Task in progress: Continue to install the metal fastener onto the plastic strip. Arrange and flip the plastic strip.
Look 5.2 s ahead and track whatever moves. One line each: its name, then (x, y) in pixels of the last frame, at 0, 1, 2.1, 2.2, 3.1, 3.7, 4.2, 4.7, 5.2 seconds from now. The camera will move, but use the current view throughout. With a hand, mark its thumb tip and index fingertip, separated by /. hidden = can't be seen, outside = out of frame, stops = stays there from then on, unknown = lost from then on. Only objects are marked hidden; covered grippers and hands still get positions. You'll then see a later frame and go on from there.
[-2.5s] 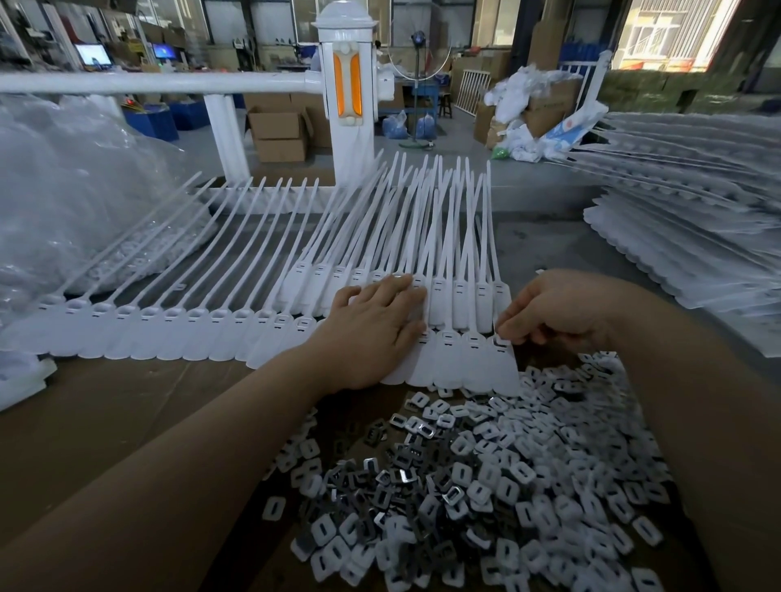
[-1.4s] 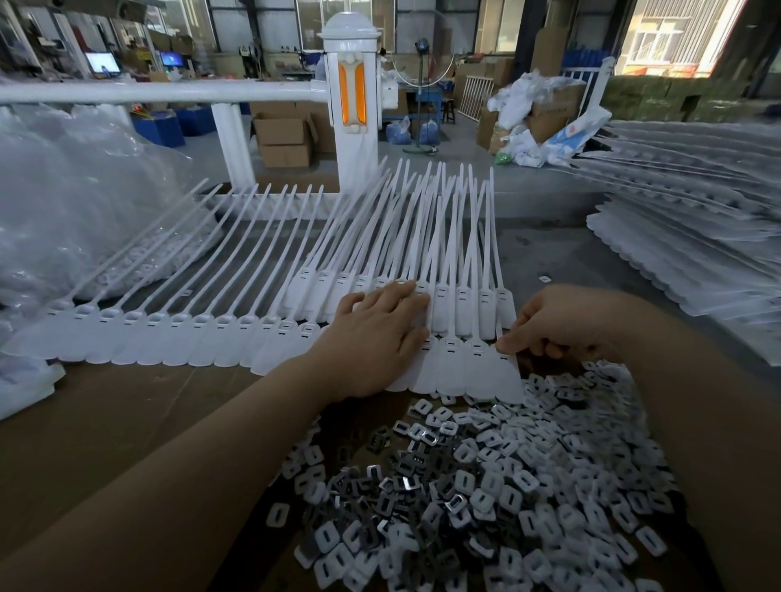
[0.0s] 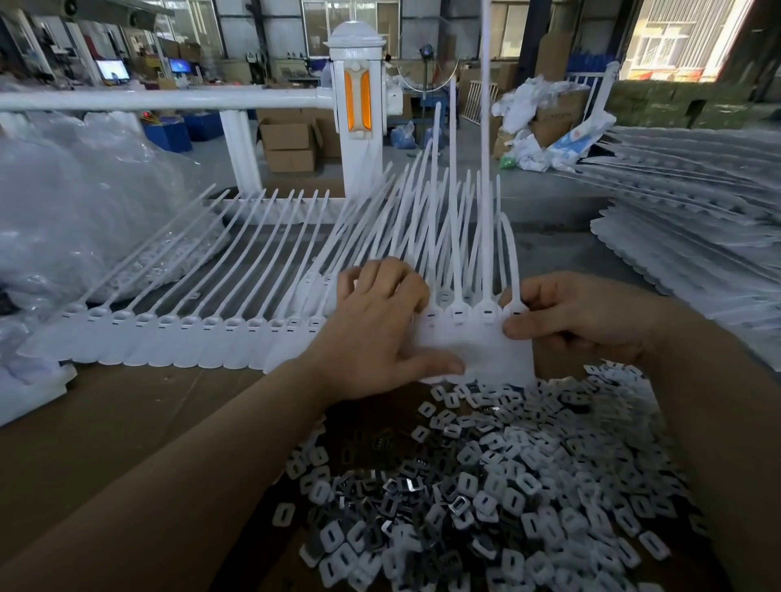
white plastic seal tie strip: (421, 317) (417, 289) (395, 282) stops
white plastic seal tie strip: (177, 312) (177, 312) (186, 269) (221, 265) (416, 313) (443, 322) (442, 331) (438, 345) (438, 345)
small metal fastener: hidden hidden hidden hidden hidden (354, 426) (349, 435) (378, 332) (373, 328)
left hand: (462, 357)/(417, 309) (404, 315)/(406, 283) (328, 241)/(270, 220) (359, 221)/(299, 199) (374, 339)/(357, 295) (375, 358)/(373, 308) (369, 401)/(385, 330) (365, 319)/(369, 319) (384, 331)/(377, 339)
right hand: (507, 333)/(488, 326) (506, 295)/(510, 280) (433, 305)/(416, 303) (431, 276)/(418, 295) (512, 293)/(524, 301) (352, 433)/(326, 416) (347, 425)/(347, 423) (386, 326)/(373, 324) (376, 327)/(372, 315)

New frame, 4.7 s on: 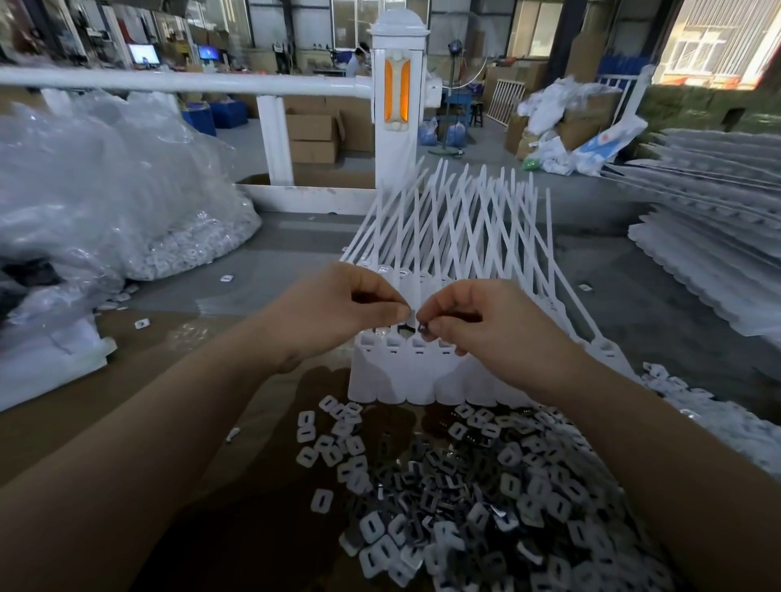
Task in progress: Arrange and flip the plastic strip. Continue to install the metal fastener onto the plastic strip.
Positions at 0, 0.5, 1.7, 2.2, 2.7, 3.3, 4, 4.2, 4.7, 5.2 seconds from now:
small metal fastener: (420, 327) (415, 323) (371, 345) hidden hidden hidden hidden hidden hidden hidden
small metal fastener: hidden hidden (389, 412) (392, 410) (388, 417) (417, 323) (413, 323) (410, 325) (393, 342) (395, 344)
left hand: (406, 313)/(411, 313) (426, 326)/(417, 334) (374, 338)/(356, 344) (374, 336)/(355, 339) (374, 338)/(355, 341) (417, 321)/(417, 326) (419, 316)/(417, 329) (411, 312)/(409, 332) (395, 329)/(379, 346) (400, 333)/(386, 347)
right hand: (428, 322)/(416, 319) (418, 322)/(417, 310) (407, 359)/(405, 359) (389, 404)/(380, 395) (382, 418)/(378, 408) (419, 320)/(415, 320) (414, 322)/(411, 311) (412, 313)/(416, 308) (415, 325)/(417, 322) (415, 327)/(416, 323)

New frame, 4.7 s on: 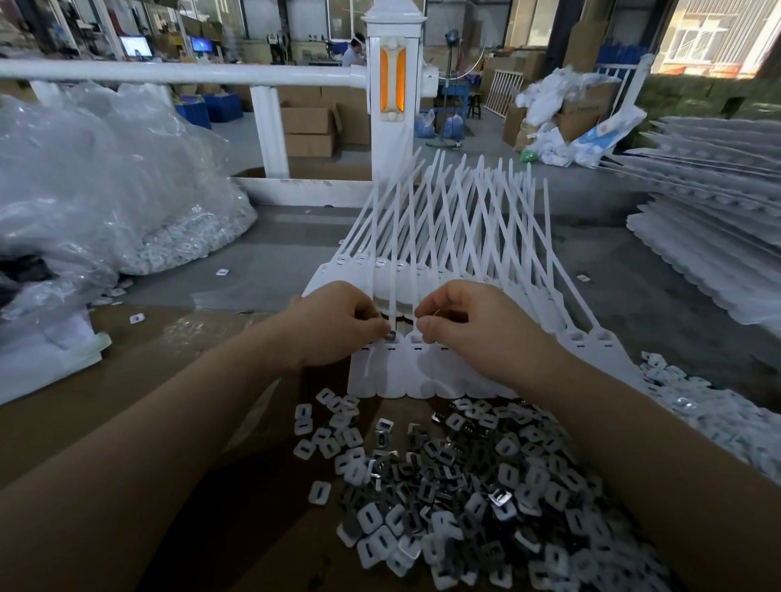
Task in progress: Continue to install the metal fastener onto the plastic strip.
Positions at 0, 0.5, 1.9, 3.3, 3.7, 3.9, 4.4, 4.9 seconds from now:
small metal fastener: hidden hidden hidden (426, 312) (379, 322) (371, 331) (368, 336) (369, 338)
left hand: (393, 322)/(377, 339) (397, 326)/(384, 339) (402, 330)/(381, 333) (427, 313)/(424, 318) (385, 317)/(376, 318) (376, 322)/(366, 326) (368, 331)/(362, 332) (373, 335)/(358, 337)
right hand: (413, 317)/(414, 314) (412, 319)/(414, 315) (418, 323)/(416, 322) (427, 300)/(426, 308) (423, 317)/(423, 323) (420, 320)/(419, 325) (417, 323)/(415, 325) (414, 322)/(414, 324)

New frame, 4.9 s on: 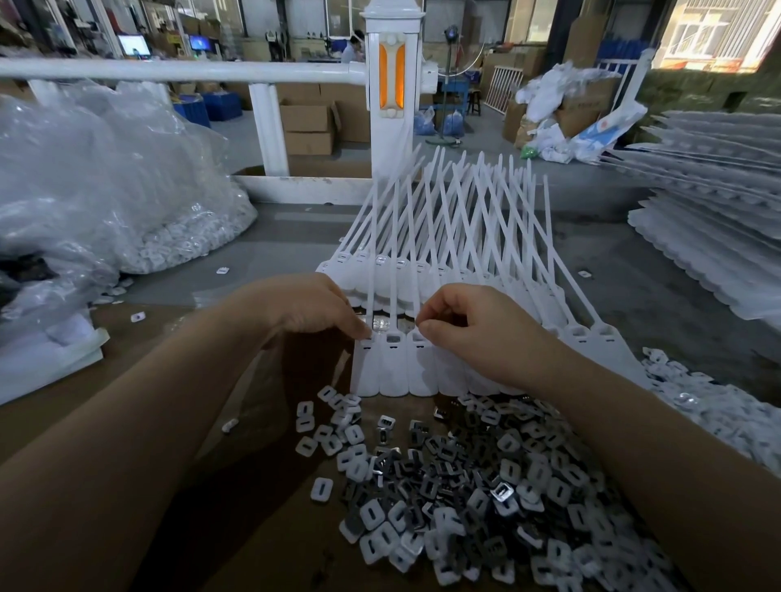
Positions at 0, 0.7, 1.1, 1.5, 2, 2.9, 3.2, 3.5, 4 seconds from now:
small metal fastener: hidden hidden (348, 411) (404, 325) (390, 315) (413, 321) (412, 322) (397, 331) (396, 333)
left hand: (373, 333)/(358, 335) (379, 379)/(382, 360) (359, 411)/(374, 396) (405, 325)/(404, 328) (393, 314)/(390, 317) (415, 318)/(413, 320) (413, 315)/(407, 319) (399, 325)/(389, 329) (397, 323)/(385, 330)

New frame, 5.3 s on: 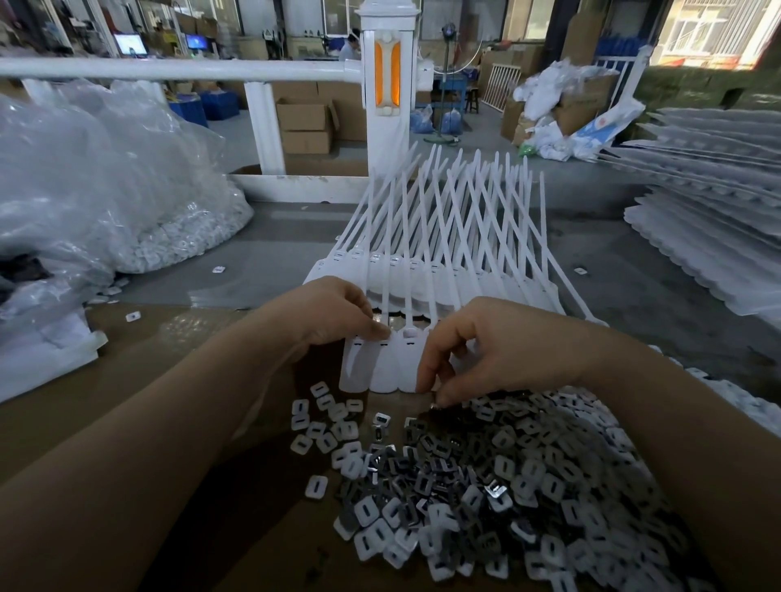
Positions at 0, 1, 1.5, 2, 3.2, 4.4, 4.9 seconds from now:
small metal fastener: (433, 404) (423, 317) (422, 309) (419, 302) (405, 332) hidden hidden
left hand: (394, 333)/(369, 326) (422, 318)/(424, 319) (417, 316)/(419, 317) (416, 294)/(417, 310) (410, 325)/(403, 325) (418, 284)/(427, 301) (413, 318)/(418, 310)
right hand: (425, 406)/(412, 393) (422, 322)/(425, 314) (422, 302)/(420, 306) (420, 296)/(416, 305) (425, 303)/(420, 304) (419, 300)/(421, 300) (415, 308)/(412, 303)

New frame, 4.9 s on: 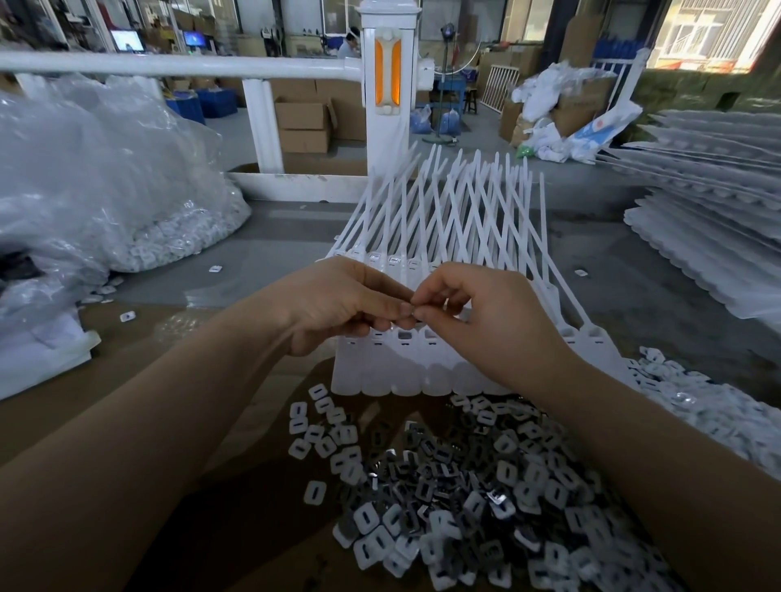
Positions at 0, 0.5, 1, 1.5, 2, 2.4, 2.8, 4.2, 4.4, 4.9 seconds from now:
small metal fastener: hidden hidden hidden hidden hidden (404, 442) (402, 393) (428, 307) (429, 308) (424, 332)
left hand: (414, 319)/(419, 311) (403, 297)/(409, 299) (415, 320)/(412, 324) (416, 325)/(413, 327) (417, 339)/(407, 327) (406, 338)/(402, 332) (403, 336)/(398, 331) (428, 311)/(419, 326) (430, 309)/(423, 322) (429, 325)/(420, 335)
right hand: (416, 309)/(413, 304) (434, 304)/(433, 308) (434, 306)/(433, 308) (431, 308)/(431, 309) (410, 351)/(408, 349) (406, 438)/(381, 428) (398, 387)/(395, 389) (431, 296)/(426, 301) (428, 301)/(427, 312) (441, 286)/(434, 293)

